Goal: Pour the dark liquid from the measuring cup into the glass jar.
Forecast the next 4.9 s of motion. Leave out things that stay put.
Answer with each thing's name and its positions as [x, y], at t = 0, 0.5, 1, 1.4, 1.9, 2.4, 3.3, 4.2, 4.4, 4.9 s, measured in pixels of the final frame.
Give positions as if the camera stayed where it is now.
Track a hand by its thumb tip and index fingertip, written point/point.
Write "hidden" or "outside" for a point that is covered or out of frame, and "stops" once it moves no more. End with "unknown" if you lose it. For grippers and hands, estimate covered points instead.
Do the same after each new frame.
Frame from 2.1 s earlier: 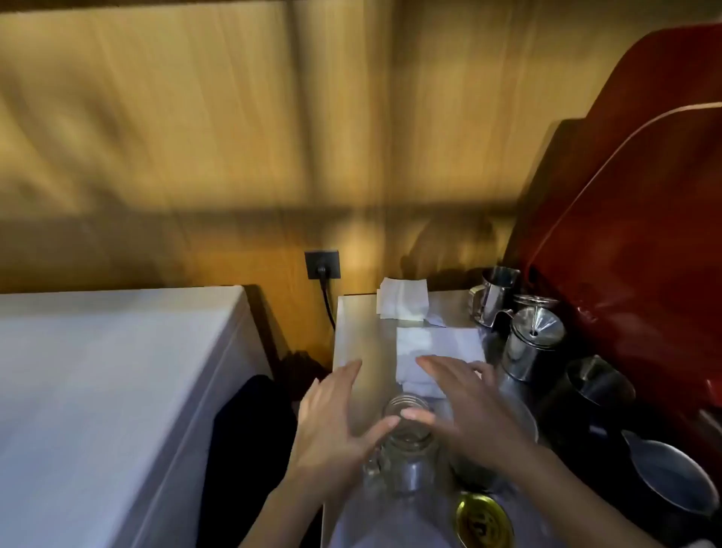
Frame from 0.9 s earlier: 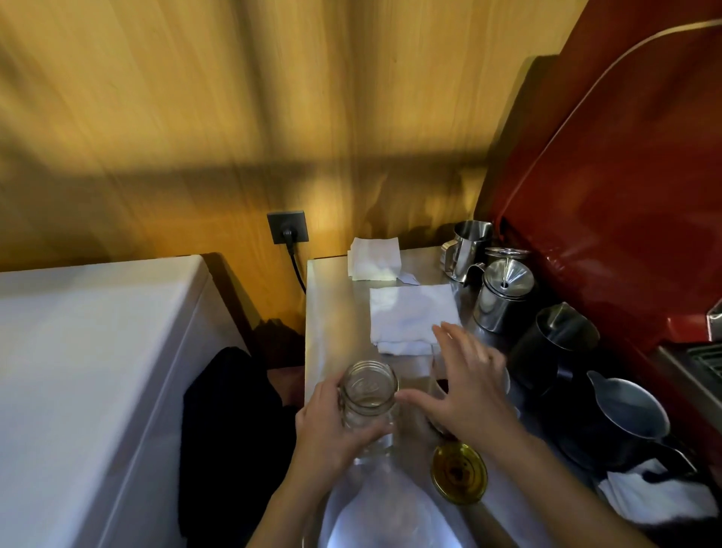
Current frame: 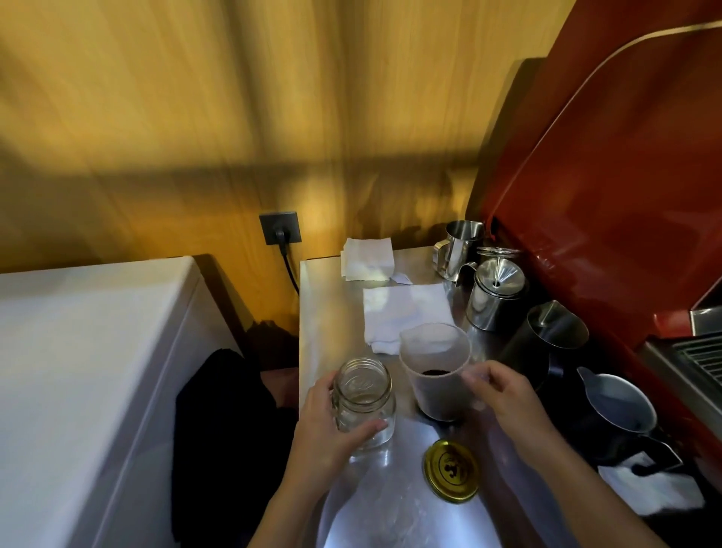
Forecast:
translucent plastic measuring cup: [438, 372] [447, 350] [417, 330] [391, 332] [364, 337] [353, 340] [340, 341] [326, 332] stops
right hand: [462, 375]/[471, 389] [486, 328]/[490, 350] [443, 305]/[468, 322] [413, 300]/[423, 307] [379, 301]/[386, 304] [359, 313]/[373, 304] [341, 325]/[362, 316] [334, 337]/[356, 326] [334, 333]/[361, 327] [336, 333]/[362, 326]

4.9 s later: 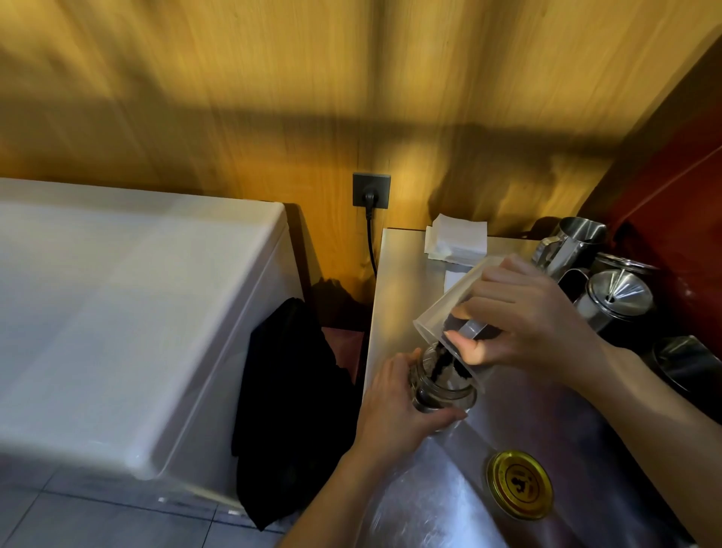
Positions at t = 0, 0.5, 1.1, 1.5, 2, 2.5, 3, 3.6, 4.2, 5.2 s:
translucent plastic measuring cup: [467, 316] [465, 316] [468, 316] [468, 315] [467, 318] [468, 318] [470, 317] [472, 317] [471, 324] [486, 340]
right hand: [445, 316]/[470, 314] [444, 320]/[469, 317] [445, 318]/[470, 319] [447, 321]/[471, 319] [445, 325]/[467, 323] [449, 323]/[471, 321] [451, 330]/[472, 325] [455, 337]/[468, 327] [452, 348]/[463, 333] [460, 371]/[472, 349]

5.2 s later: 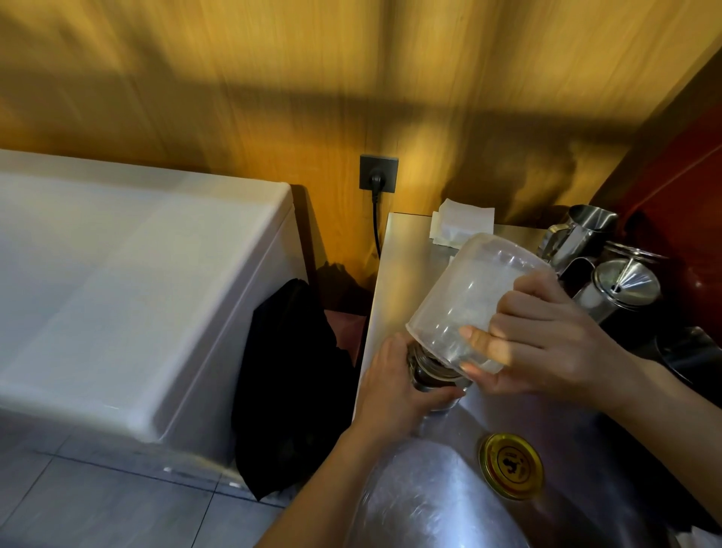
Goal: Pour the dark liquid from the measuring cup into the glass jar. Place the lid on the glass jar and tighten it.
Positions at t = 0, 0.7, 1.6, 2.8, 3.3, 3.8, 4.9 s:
clear glass mason jar: [438, 376] [441, 370] [442, 365] [441, 375] [444, 384] [443, 399] [443, 401]
translucent plastic measuring cup: [475, 306] [507, 307] [554, 376] [565, 374] stops
gold metal jar lid: [511, 466] [511, 466] [511, 466] [510, 462] [521, 397] [455, 366] [454, 369]
left hand: [464, 387]/[429, 332] [467, 396]/[435, 338] [464, 397]/[430, 341] [460, 405]/[432, 351] [472, 419]/[435, 356] stops
right hand: [453, 346]/[466, 324] [496, 316]/[501, 301] [609, 387]/[592, 398] [486, 485]/[501, 432] [496, 421]/[513, 366] [437, 398]/[442, 343] [436, 396]/[437, 326]

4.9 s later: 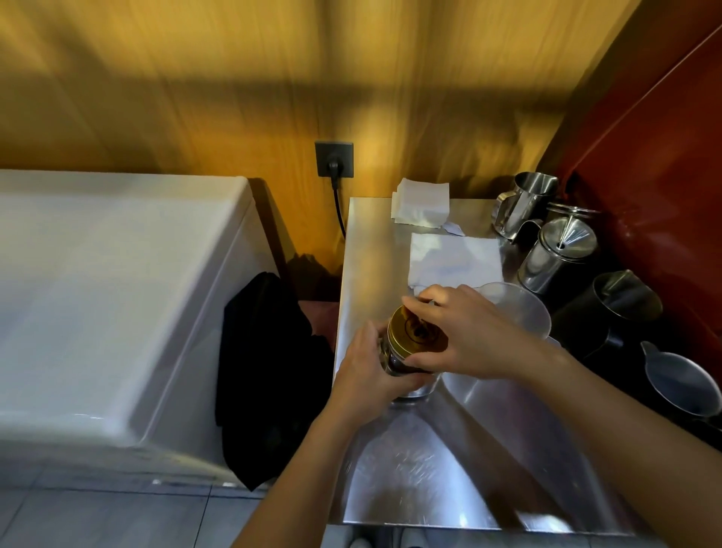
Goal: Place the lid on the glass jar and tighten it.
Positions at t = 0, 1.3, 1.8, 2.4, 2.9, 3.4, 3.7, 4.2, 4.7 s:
clear glass mason jar: [411, 364] [409, 365] [410, 365] [408, 368] [414, 365] [410, 368] [410, 375] [414, 379] [414, 383]
gold metal jar lid: [417, 332] [417, 336] [417, 336] [417, 342] [418, 337] [414, 340] [417, 348] [426, 347] [424, 352]
left hand: [435, 378]/[401, 329] [437, 379]/[402, 333] [438, 378]/[402, 330] [437, 380]/[401, 332] [439, 382]/[404, 334] [437, 382]/[400, 335] [432, 390]/[406, 336] [437, 388]/[412, 352] [434, 385]/[409, 350]
right hand: [402, 358]/[399, 295] [405, 364]/[397, 302] [397, 366]/[406, 301] [412, 368]/[387, 323] [399, 359]/[406, 303] [395, 363]/[401, 308] [402, 374]/[391, 327] [398, 366]/[414, 332] [392, 363]/[421, 336]

